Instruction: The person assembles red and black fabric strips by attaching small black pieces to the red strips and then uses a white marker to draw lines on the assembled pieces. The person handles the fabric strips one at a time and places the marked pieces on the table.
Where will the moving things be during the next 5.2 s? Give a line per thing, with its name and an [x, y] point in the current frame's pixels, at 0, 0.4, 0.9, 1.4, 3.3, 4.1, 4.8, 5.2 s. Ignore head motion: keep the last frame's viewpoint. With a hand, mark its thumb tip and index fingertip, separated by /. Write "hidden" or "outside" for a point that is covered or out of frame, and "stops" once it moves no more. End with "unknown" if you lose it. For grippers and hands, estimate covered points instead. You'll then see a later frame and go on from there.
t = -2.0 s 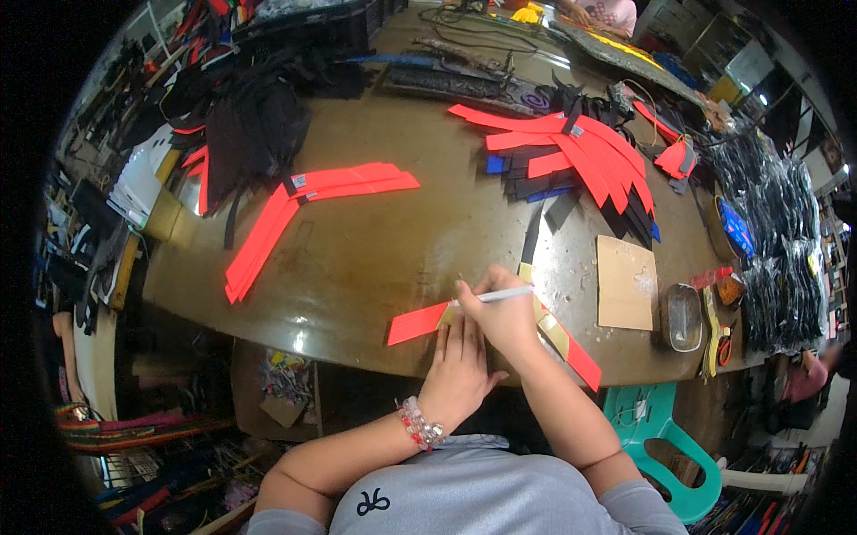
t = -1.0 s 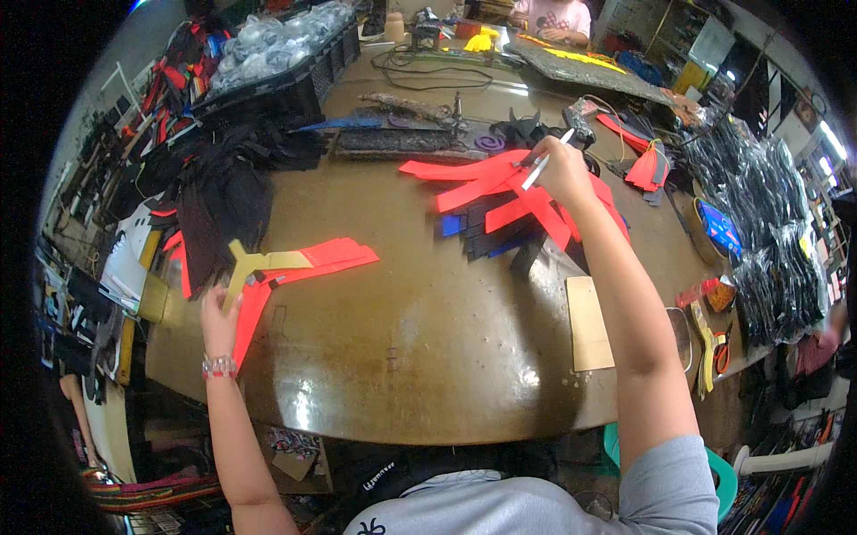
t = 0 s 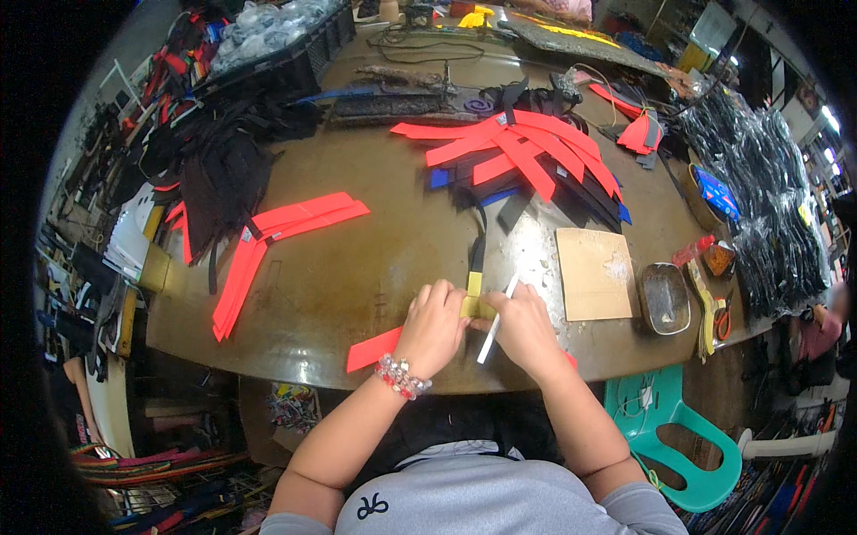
white marker pen: [497, 321] [495, 322] [520, 283] [535, 283] [515, 143] [510, 321] [510, 339] [517, 330]
yellow Y-shaped template: [473, 305] [471, 303] [474, 307] [470, 302] [478, 306] [236, 196] [488, 307] [493, 306]
red and black Y-shaped strap: [471, 309] [471, 307] [473, 306] [470, 301] [475, 302] [254, 228] stops
red and black Y-shaped strap: [508, 118] [508, 118] [508, 118] [508, 118] [508, 118] [480, 292] [485, 311] [492, 310]
left hand: [465, 322]/[461, 296] [466, 285]/[454, 266] [471, 288]/[473, 269] [490, 339]/[476, 330] [448, 331]/[435, 313] [244, 261]/[235, 239] [473, 316]/[469, 300] [486, 321]/[484, 298]
right hand: [484, 319]/[488, 301] [484, 315]/[481, 291] [497, 277]/[505, 278] [510, 283]/[507, 289] [502, 140]/[495, 117] [495, 311]/[500, 288] [495, 322]/[504, 308] [498, 322]/[507, 297]

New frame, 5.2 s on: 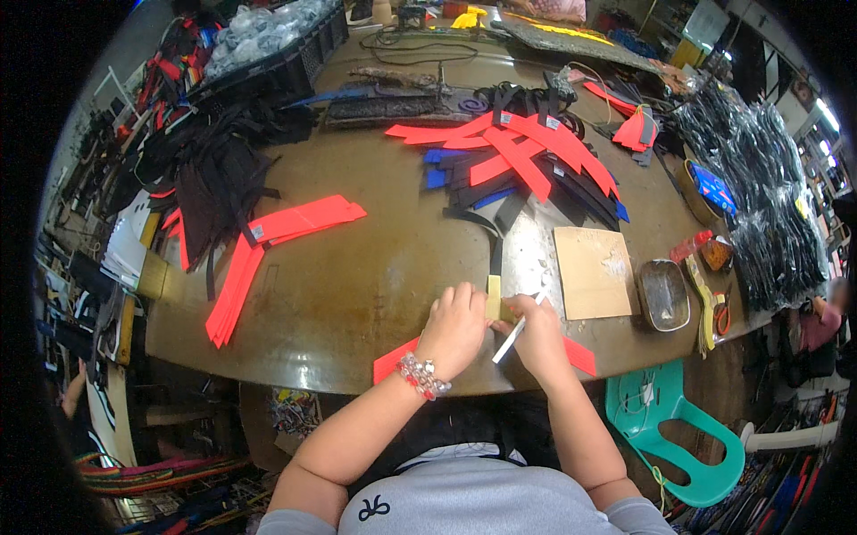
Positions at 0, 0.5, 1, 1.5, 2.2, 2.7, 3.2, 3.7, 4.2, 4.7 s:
white marker pen: [517, 330] [553, 272] [545, 282] [525, 284] [602, 362] [522, 332] [448, 368] [522, 120] [550, 152] [528, 340]
yellow Y-shaped template: [493, 306] [493, 307] [493, 308] [500, 312] [491, 299] [493, 305] [500, 305] [511, 291] [237, 229] [487, 303]
red and black Y-shaped strap: [491, 310] [493, 305] [493, 306] [497, 307] [490, 301] [494, 304] [501, 303] [512, 293] [251, 234] [254, 225]
red and black Y-shaped strap: [501, 119] [501, 119] [501, 119] [501, 119] [501, 119] [501, 119] [501, 119] [501, 119] [492, 115] [476, 297]
left hand: [486, 322]/[483, 299] [488, 287]/[478, 264] [491, 290]/[492, 266] [492, 311]/[491, 298] [517, 336]/[502, 320] [448, 358]/[456, 336] [493, 396]/[477, 360] [471, 309]/[456, 295] [230, 264]/[223, 262] [505, 353]/[503, 329]
right hand: [498, 322]/[507, 298] [526, 265]/[525, 273] [517, 280]/[525, 279] [506, 277]/[500, 272] [567, 350]/[567, 348] [503, 306]/[502, 296] [418, 343]/[439, 347] [513, 116]/[513, 103] [519, 146]/[531, 133] [506, 302]/[508, 292]

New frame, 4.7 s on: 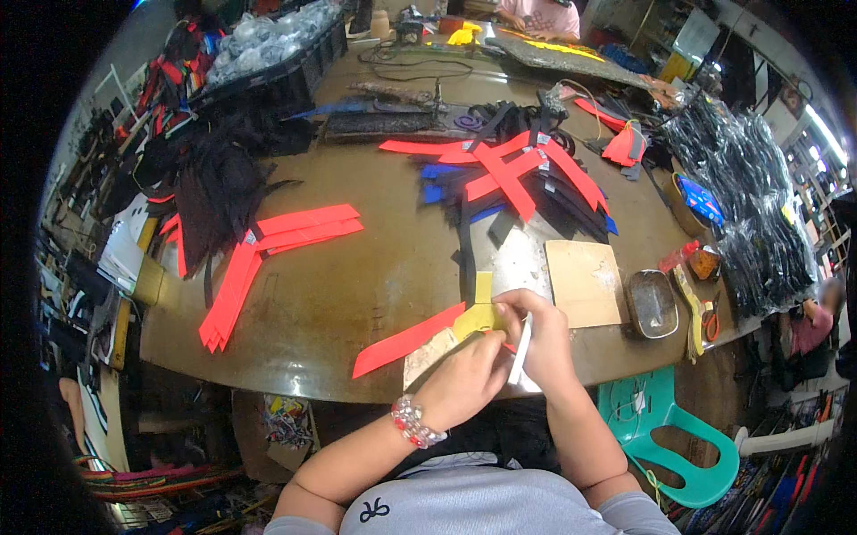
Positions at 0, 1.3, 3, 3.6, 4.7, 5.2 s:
white marker pen: [521, 348] [491, 320] [551, 315] [470, 324] [489, 138] [527, 265]
yellow Y-shaped template: [482, 313] [469, 309] [467, 297] [474, 303] [245, 223] [206, 241]
red and black Y-shaped strap: [471, 308] [468, 311] [466, 301] [474, 306] [263, 236] [261, 230]
red and black Y-shaped strap: [473, 147] [473, 147] [473, 147] [473, 147] [472, 150] [473, 230]
left hand: [499, 361]/[497, 337] [457, 281]/[444, 267] [500, 328]/[479, 315] [475, 391]/[441, 344] [242, 251]/[238, 252] [220, 291]/[220, 262]
right hand: [500, 312]/[502, 303] [479, 313]/[477, 300] [512, 311]/[505, 315] [439, 312]/[459, 315] [484, 153]/[491, 145] [513, 270]/[508, 242]

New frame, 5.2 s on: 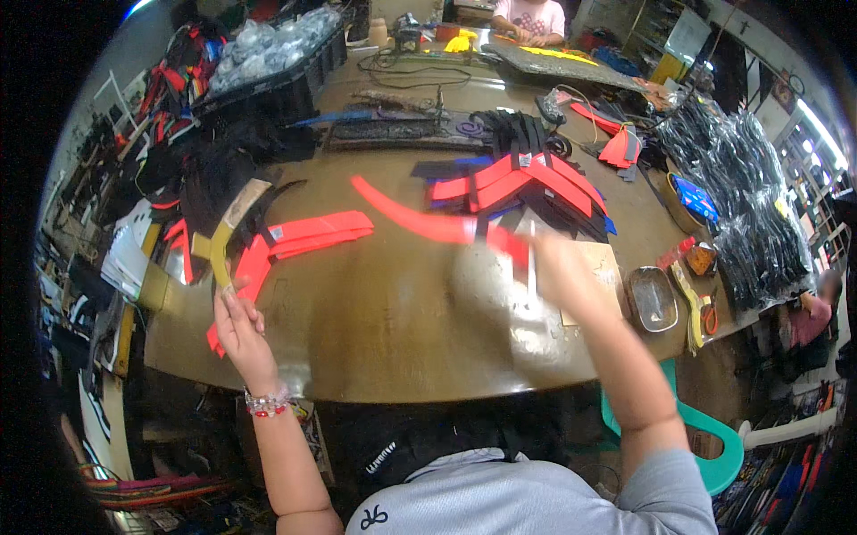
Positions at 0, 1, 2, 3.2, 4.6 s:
white marker pen: [532, 265] [491, 326] [506, 278] [540, 314] [535, 169]
yellow Y-shaped template: [218, 243] [463, 314] [464, 309] [461, 301] [448, 250]
red and black Y-shaped strap: [481, 231] [464, 316] [463, 306] [462, 303] [446, 252]
left hand: [232, 293]/[232, 265] [457, 329]/[451, 307] [458, 292]/[457, 272] [481, 330]/[470, 316] [405, 289]/[385, 278]
right hand: [519, 270]/[513, 243] [474, 328]/[479, 311] [477, 276]/[485, 273] [509, 309]/[502, 307] [525, 177]/[520, 156]

